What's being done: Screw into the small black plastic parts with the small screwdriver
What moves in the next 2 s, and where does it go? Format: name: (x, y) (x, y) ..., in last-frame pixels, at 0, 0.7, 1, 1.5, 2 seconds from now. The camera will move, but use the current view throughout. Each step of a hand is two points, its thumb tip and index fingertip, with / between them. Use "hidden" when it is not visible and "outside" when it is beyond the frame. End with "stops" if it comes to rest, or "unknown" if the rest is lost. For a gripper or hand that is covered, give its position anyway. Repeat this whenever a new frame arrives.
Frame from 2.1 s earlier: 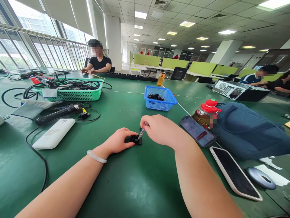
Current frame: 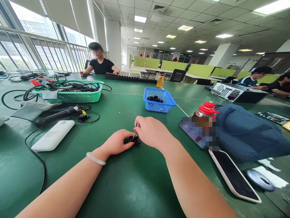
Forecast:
small screwdriver: (137, 129) (145, 121) (142, 127) (143, 126) hidden
flat black plastic base plate: (130, 140) (124, 130) (124, 134) hidden hidden
left hand: (133, 143)/(137, 139) (125, 132)/(127, 126) (127, 134)/(128, 133) (134, 139)/(135, 128) (135, 144)/(136, 128)
right hand: (138, 128)/(138, 129) (146, 122)/(142, 120) (145, 128)/(141, 127) (147, 129)/(144, 126) (150, 129)/(148, 128)

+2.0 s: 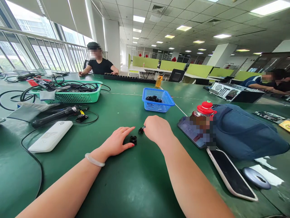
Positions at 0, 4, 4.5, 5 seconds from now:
small black plastic bracket: (133, 140) (98, 123) (79, 119) (72, 121)
left hand: (133, 144)/(134, 128) (102, 124)/(102, 119) (83, 120)/(81, 115) (76, 120)/(74, 116)

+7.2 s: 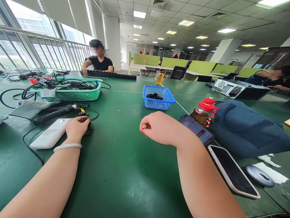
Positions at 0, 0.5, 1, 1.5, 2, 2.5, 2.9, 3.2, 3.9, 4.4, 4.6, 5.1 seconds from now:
small screwdriver: (145, 128) (145, 128) (146, 128) (144, 128) (142, 129) (142, 130) (141, 125) (139, 124) (134, 125) stops
flat black plastic base plate: (89, 131) (91, 131) (88, 123) (89, 121) (88, 120) (89, 122) (121, 130) (132, 137) stops
left hand: (89, 120)/(86, 118) (92, 130)/(87, 123) (89, 120)/(77, 118) (93, 122)/(84, 120) (91, 121)/(86, 117) (91, 124)/(85, 119) (119, 132)/(122, 128) (134, 139)/(136, 133) (132, 141)/(135, 133) (132, 141)/(135, 132) (132, 141)/(135, 133) (132, 141)/(134, 134)
right hand: (148, 131)/(145, 135) (149, 132)/(145, 136) (150, 131)/(146, 135) (148, 133)/(144, 137) (147, 134)/(143, 139) (147, 135)/(142, 138) (144, 127)/(142, 131) (143, 125)/(139, 128) (135, 125)/(135, 130) (132, 122)/(135, 127) (132, 123)/(135, 127) (132, 125)/(135, 129)

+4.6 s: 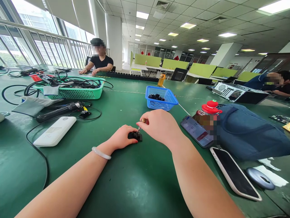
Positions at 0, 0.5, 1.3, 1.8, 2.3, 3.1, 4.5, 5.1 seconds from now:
small screwdriver: (141, 125) (141, 125) (133, 149) (138, 153) (135, 155) (150, 140) (132, 120) (132, 121)
dark smartphone with lit screen: (198, 131) (198, 131) (198, 131) (198, 131) (198, 131) (198, 131) (200, 132) (200, 142)
left hand: (137, 141)/(140, 133) (137, 140)/(139, 134) (136, 139)/(141, 131) (138, 138)/(143, 132) (139, 138)/(143, 133) (140, 139)/(142, 127) (134, 127)/(136, 125) (133, 127)/(136, 124)
right hand: (140, 123)/(142, 127) (140, 125)/(143, 129) (129, 165)/(131, 161) (137, 158)/(135, 157) (139, 160)/(131, 160) (149, 141)/(145, 137) (216, 136)/(214, 138) unknown

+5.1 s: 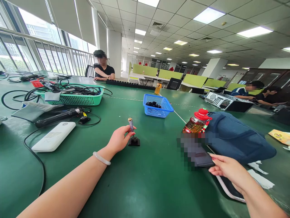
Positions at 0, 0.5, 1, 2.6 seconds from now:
dark smartphone with lit screen: (194, 147) (193, 157) stops

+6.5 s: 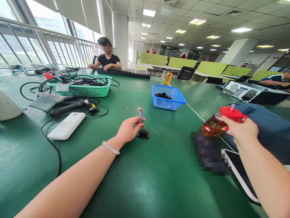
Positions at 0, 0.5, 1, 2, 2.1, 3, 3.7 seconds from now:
red hat-shaped bottle cap: hidden hidden (241, 95) (243, 99) (240, 99) hidden (224, 110)

